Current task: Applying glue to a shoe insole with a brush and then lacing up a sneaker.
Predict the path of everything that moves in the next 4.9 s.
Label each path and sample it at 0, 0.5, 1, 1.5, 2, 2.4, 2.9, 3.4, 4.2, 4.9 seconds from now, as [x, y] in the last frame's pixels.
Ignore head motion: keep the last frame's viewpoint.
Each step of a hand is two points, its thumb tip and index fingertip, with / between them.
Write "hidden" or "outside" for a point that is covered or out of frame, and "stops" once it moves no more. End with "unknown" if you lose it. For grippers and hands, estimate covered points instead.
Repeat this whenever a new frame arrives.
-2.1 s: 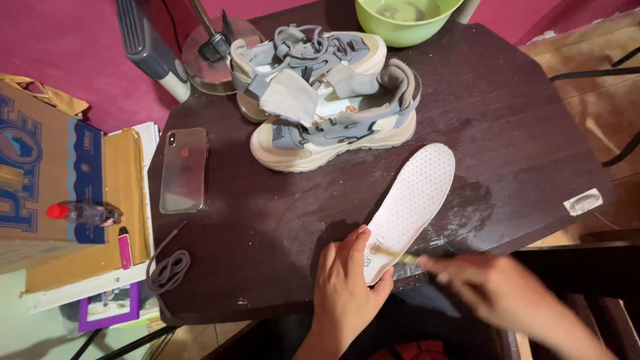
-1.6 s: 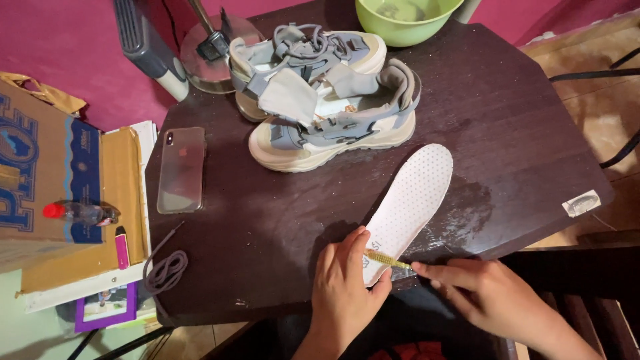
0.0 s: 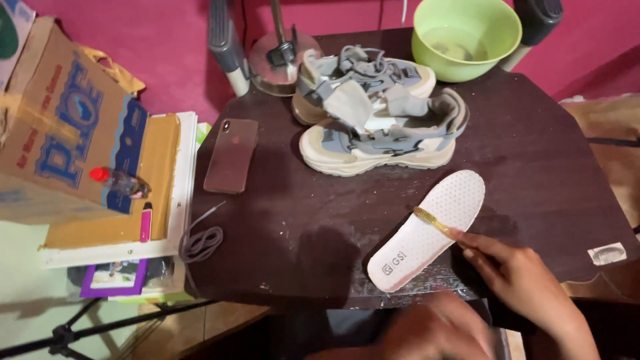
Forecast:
pale pink insole: [427, 231] [427, 231] [427, 231] [420, 230] [353, 241] [235, 244] [231, 259] stops
yellow toothbrush: [442, 227] [445, 224] [443, 226] [509, 195] [506, 197] [507, 194] [401, 199] [412, 197] [412, 197] [440, 210]
grey sneaker without laces: [382, 140] [382, 140] [382, 140] [382, 140] [382, 140] [382, 140] [382, 140] [385, 140] [536, 106] [532, 104]
grey sneaker with laces: [362, 78] [362, 78] [362, 78] [362, 78] [362, 78] [362, 78] [362, 78] [362, 78] [366, 87] [370, 157]
right hand: [468, 258]/[453, 235] [469, 255]/[456, 232] [468, 256]/[456, 233] [514, 227]/[516, 201] [516, 230]/[514, 201] [516, 226]/[512, 198] [434, 211]/[415, 202] [432, 153]/[455, 84] [601, 99]/[608, 79] [467, 216]/[450, 209]

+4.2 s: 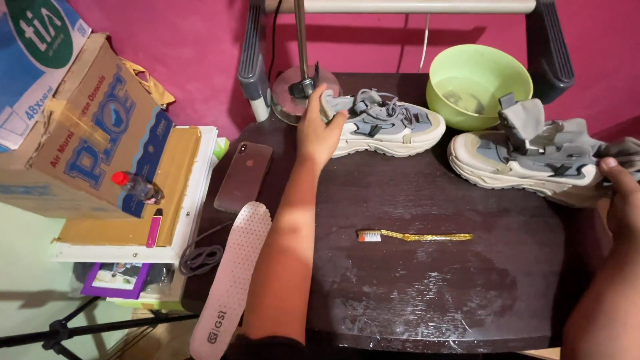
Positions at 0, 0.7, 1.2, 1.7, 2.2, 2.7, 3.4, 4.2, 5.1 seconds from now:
pale pink insole: [231, 280] [231, 280] [231, 280] [231, 280] [231, 280] [231, 280] [240, 266] [249, 248] [249, 248]
yellow toothbrush: [414, 236] [442, 252] [500, 198] [558, 214] stops
grey sneaker with laces: [380, 126] [377, 192] [386, 247] stops
smartphone in clear case: [243, 177] [243, 177] [243, 177] [243, 177] [243, 177] [243, 177] [243, 177] [253, 167] [275, 138]
left hand: [342, 113]/[326, 86] [328, 167]/[338, 146] [377, 171]/[384, 148] [387, 213]/[375, 204] [324, 181]/[334, 177] [375, 206]/[362, 197] [203, 274]/[212, 269] [268, 176]/[251, 159] [208, 262]/[218, 214]
right hand: [609, 161]/[618, 143] [467, 261]/[451, 252] [527, 215]/[517, 205] [401, 222]/[399, 193] [434, 214]/[433, 197] [479, 199]/[467, 169] [474, 179]/[475, 161] [461, 174]/[460, 150] [455, 182]/[451, 167]

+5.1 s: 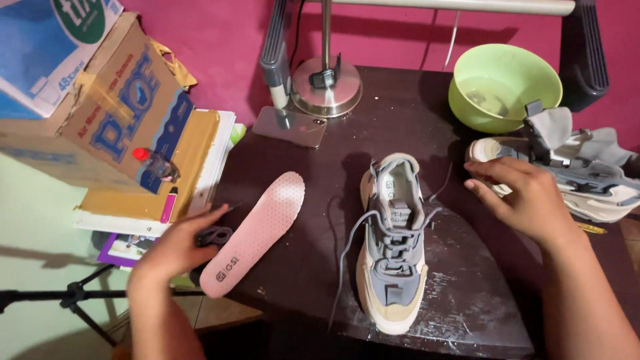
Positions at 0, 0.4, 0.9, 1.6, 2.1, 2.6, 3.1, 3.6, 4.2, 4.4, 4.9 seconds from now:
pale pink insole: [255, 234] [255, 234] [263, 221] [245, 187] stops
bundled grey shoelace: [213, 237] [206, 214] [268, 221] [246, 185] stops
left hand: [215, 245]/[228, 199] [198, 224]/[200, 204] [278, 237]/[260, 201] [371, 224]/[383, 204] [330, 186]/[341, 179] [385, 220]/[388, 220] [389, 219]/[389, 218] [383, 217]/[388, 212] [339, 175]/[334, 169] [379, 225]/[392, 209] [379, 240]/[389, 180]
right hand: [470, 186]/[467, 170] [467, 189]/[464, 174] [477, 184]/[465, 173] [394, 247]/[398, 230] [400, 233]/[401, 227] [407, 254]/[409, 247] [390, 248]/[402, 230] [406, 292]/[417, 262] [408, 239]/[415, 242] [409, 246]/[413, 243] [403, 285]/[422, 240]

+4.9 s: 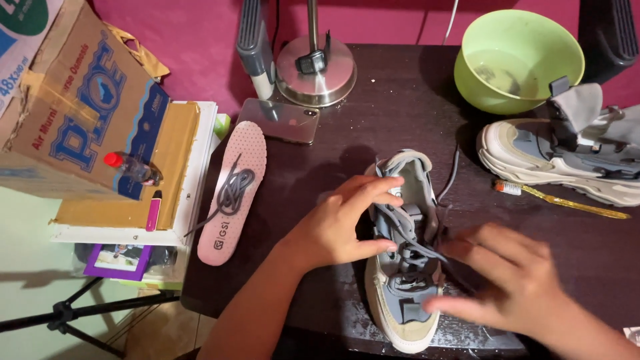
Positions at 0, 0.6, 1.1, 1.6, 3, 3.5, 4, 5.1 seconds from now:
left hand: [391, 249]/[399, 182] [391, 247]/[401, 193] [442, 266]/[428, 244] [411, 261]/[409, 230] [414, 237]/[402, 241] [410, 238]/[404, 242] [427, 254]/[408, 238] [408, 249]/[399, 247]
right hand: [423, 302]/[441, 249] [460, 326]/[472, 323] [456, 235]/[438, 216] [439, 235]/[429, 213] [442, 225]/[439, 220] [451, 219]/[446, 191] [417, 255]/[408, 217] [444, 229]/[433, 210]

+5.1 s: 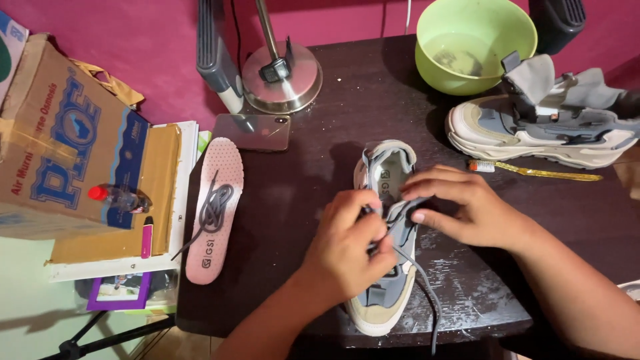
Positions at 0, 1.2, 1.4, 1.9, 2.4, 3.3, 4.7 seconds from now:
left hand: [382, 241]/[373, 241] [373, 241]/[367, 238] [371, 239]/[364, 234] [375, 234]/[385, 233] [374, 233]/[380, 239] [380, 243]/[378, 238] [363, 218]/[377, 207]
right hand: [414, 217]/[402, 200] [403, 231]/[399, 229] [391, 249]/[387, 235] [409, 266]/[409, 269] [400, 281]/[427, 272] [382, 276]/[394, 248] [381, 279]/[394, 260]

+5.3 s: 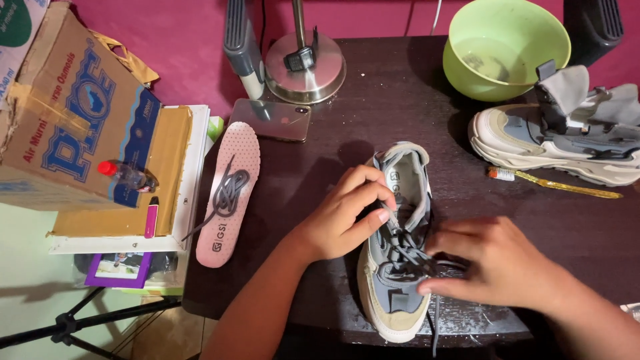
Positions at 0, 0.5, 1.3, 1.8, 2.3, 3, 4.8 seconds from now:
left hand: [384, 212]/[390, 209] [377, 227]/[393, 227] [400, 252]/[392, 243] [425, 260]/[401, 241] [411, 265]/[388, 266] [400, 294]/[381, 283] outside
right hand: [418, 294]/[428, 264] [418, 283]/[430, 250] [424, 255]/[426, 232] [453, 239]/[447, 210] [443, 228]/[428, 202] [432, 240]/[412, 222] [429, 234]/[420, 218]

